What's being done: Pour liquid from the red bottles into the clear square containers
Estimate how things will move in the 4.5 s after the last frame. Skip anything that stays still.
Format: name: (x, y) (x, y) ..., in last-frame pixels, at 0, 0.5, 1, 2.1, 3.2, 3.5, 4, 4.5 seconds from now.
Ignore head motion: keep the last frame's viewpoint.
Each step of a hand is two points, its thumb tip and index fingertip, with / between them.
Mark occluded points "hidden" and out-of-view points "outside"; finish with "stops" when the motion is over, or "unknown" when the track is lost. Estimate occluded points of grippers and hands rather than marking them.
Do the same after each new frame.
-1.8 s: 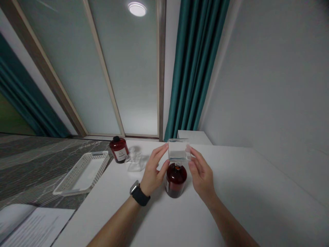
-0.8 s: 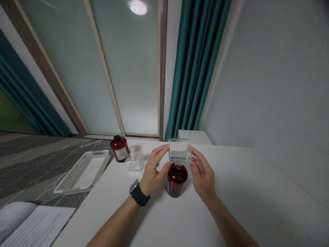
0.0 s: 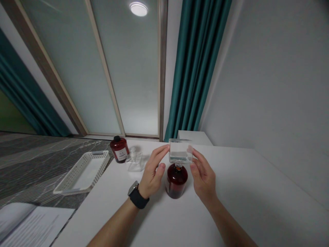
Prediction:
right hand: (191, 163)/(190, 150) (191, 164)/(191, 151) (191, 166)/(191, 152) (193, 167)/(193, 155) (192, 169)/(194, 157) (192, 169)/(194, 157) (193, 169)/(192, 156) (192, 165)/(191, 150)

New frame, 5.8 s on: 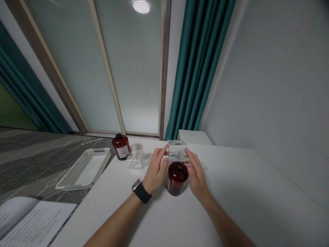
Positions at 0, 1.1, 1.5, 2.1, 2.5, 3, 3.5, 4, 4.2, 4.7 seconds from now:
clear square container: (178, 152) (179, 150) (181, 151) (182, 153) stops
left hand: (167, 158)/(170, 145) (168, 165)/(170, 145) (168, 168)/(171, 148) (167, 169)/(171, 149) (167, 170)/(171, 150) (167, 172)/(172, 153) (168, 175)/(173, 155) (168, 177)/(173, 157) (168, 178)/(173, 157) (168, 175)/(173, 153)
right hand: (188, 163)/(186, 149) (192, 164)/(189, 150) (192, 164)/(191, 151) (193, 165)/(191, 154) (193, 167)/(192, 156) (193, 168)/(192, 157) stops

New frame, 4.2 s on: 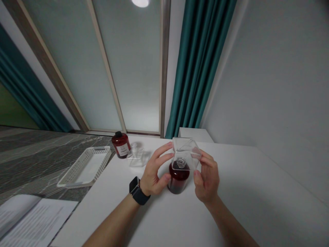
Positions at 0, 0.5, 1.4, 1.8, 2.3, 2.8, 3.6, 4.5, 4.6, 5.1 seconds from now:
clear square container: (185, 154) (185, 153) (180, 151) (177, 152) (172, 153) (165, 149) (165, 170) (166, 175) (167, 176) (170, 181)
red bottle with white label: (178, 177) (178, 177) (178, 177) (178, 177) (178, 177) (180, 175) (186, 165) (185, 162) stops
left hand: (169, 177)/(175, 155) (169, 174)/(175, 151) (167, 155)/(172, 145) (170, 159)/(171, 150) (168, 162)/(164, 144) (164, 157)/(159, 141) (162, 176)/(164, 156) (161, 187)/(164, 163) (161, 186)/(164, 165) (163, 191)/(166, 173)
right hand: (196, 169)/(197, 158) (196, 168)/(196, 156) (191, 160)/(187, 149) (189, 159)/(182, 151) (189, 161)/(181, 153) (175, 178)/(183, 154) (183, 165)/(190, 147) (206, 153)/(204, 143) (212, 151)/(208, 146) (202, 162)/(203, 158)

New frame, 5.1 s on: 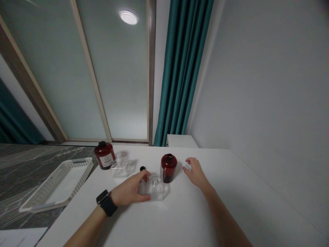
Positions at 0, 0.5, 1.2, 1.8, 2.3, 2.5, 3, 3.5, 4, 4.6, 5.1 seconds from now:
clear square container: (154, 187) (155, 187) (150, 174) (148, 174) (151, 178) (153, 183) (159, 188) (155, 191) stops
clear pump top with white tube: (188, 167) (188, 165) (172, 174) (172, 175) (165, 179) (162, 180) (161, 178) (158, 186) (156, 186) stops
left hand: (148, 198)/(150, 180) (149, 197)/(151, 179) (146, 183)/(147, 163) (145, 183)/(148, 163) (151, 188)/(151, 169) (155, 193)/(154, 172) (158, 198)/(155, 180) (152, 206)/(154, 182) (150, 208)/(153, 184) (150, 202)/(150, 183) (150, 202)/(150, 183)
right hand: (185, 167)/(185, 163) (186, 165)/(187, 162) (174, 174)/(172, 172) (174, 176)/(176, 172) (168, 180)/(168, 177) (164, 181)/(165, 175) (166, 183)/(167, 172) (159, 193)/(157, 177) (158, 193)/(155, 175) (159, 191)/(155, 175) (165, 192)/(156, 174)

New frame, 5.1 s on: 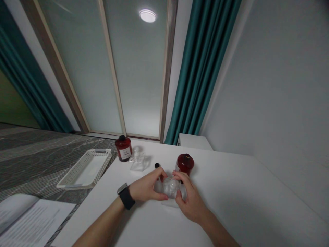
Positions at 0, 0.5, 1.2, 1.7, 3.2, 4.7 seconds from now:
right hand: (181, 192)/(174, 173) (178, 191)/(176, 170) (173, 190)/(175, 168) (176, 195)/(172, 172) (176, 190)/(174, 169) (176, 190)/(172, 172)

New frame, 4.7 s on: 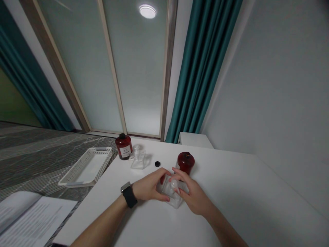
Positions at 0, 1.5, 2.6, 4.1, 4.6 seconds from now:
clear square container: (174, 191) (171, 191) (173, 198) (177, 193) (177, 193)
clear pump top with white tube: (174, 185) (173, 184) (174, 191) (177, 187) (177, 187)
left hand: (170, 202)/(171, 178) (166, 203)/(168, 182) (169, 212)/(172, 188) (159, 168)/(160, 161) (159, 170)/(163, 157)
right hand: (176, 188)/(172, 170) (173, 188)/(171, 169) (177, 202)/(169, 185) (198, 167)/(197, 163) (195, 167)/(194, 161)

